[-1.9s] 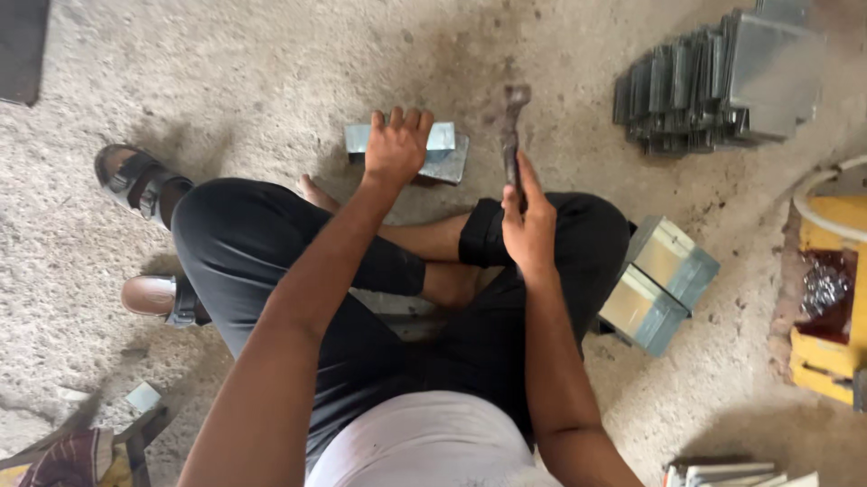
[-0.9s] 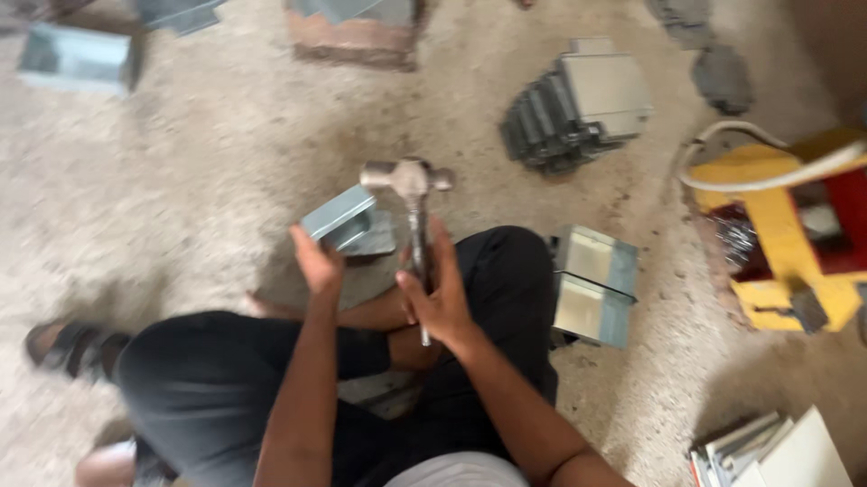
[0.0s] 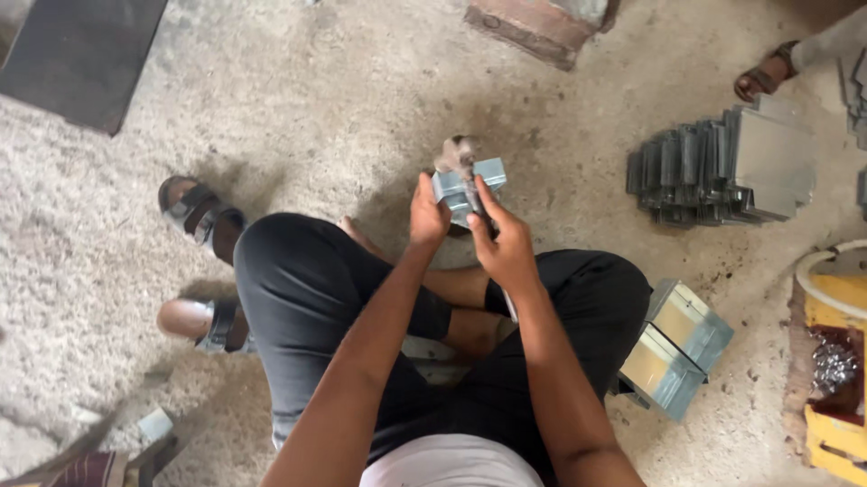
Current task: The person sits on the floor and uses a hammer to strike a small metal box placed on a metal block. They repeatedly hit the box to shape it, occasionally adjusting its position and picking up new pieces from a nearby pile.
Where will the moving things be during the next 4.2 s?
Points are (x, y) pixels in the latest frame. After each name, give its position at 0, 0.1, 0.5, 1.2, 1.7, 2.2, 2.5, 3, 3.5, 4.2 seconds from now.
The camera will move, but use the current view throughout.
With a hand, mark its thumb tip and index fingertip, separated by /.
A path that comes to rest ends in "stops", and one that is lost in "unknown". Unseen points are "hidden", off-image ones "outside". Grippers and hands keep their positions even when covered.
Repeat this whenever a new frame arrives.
ball-peen hammer: (474, 200) (510, 195) (541, 228) (648, 235) (479, 206) (499, 220) (501, 225) (498, 228) (554, 171) (494, 233)
small sheet-metal box: (469, 185) (464, 179) (440, 194) (413, 211) (423, 207) (428, 225) (421, 230) (447, 181) (447, 173) (398, 183)
left hand: (440, 197)/(438, 179) (435, 197)/(431, 175) (418, 200)/(405, 170) (390, 201)/(381, 175) (400, 197)/(396, 165) (427, 199)/(432, 170) (420, 200)/(427, 175) (439, 178)/(460, 150) (444, 175)/(459, 140) (363, 170)/(355, 160)
right hand: (472, 214)/(485, 173) (498, 209)/(518, 173) (531, 227)/(548, 200) (639, 225)/(670, 217) (475, 214)/(492, 187) (493, 223)/(510, 205) (492, 227)/(510, 209) (489, 228)/(506, 209) (553, 200)/(575, 166) (488, 232)/(497, 211)

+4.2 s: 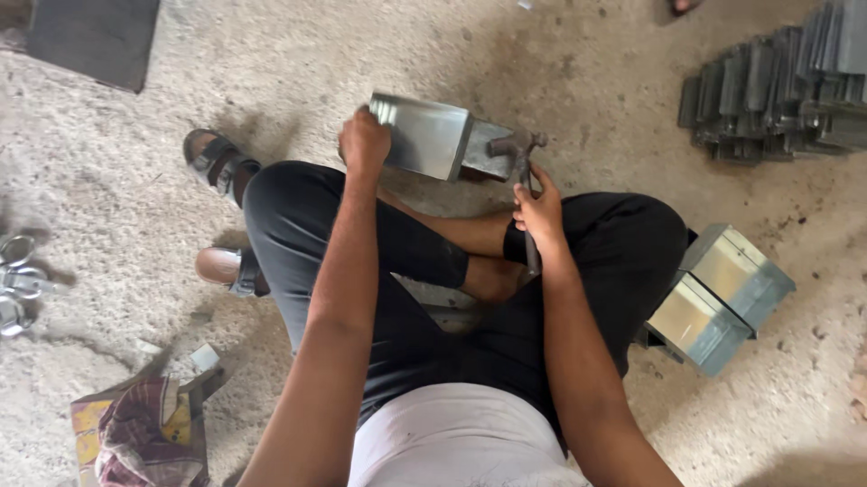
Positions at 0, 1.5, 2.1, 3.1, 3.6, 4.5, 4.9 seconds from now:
ball-peen hammer: (524, 189) (488, 224) (488, 224) (573, 172) (544, 184) (533, 193) (679, 188)
small sheet-metal box: (738, 275) (750, 290) (540, 140) (449, 169) (453, 160) (483, 146) (450, 158)
left hand: (383, 124)/(376, 114) (420, 141)/(416, 124) (433, 145)/(455, 150) (445, 150)/(474, 131) (439, 139)/(456, 115) (462, 165)/(462, 132) (474, 150)/(471, 138)
right hand: (517, 188)/(530, 165) (713, 235)/(749, 242) (579, 211)/(568, 201) (547, 195)/(590, 163) (535, 205)/(551, 163) (520, 233)/(551, 202) (605, 209)/(676, 198)

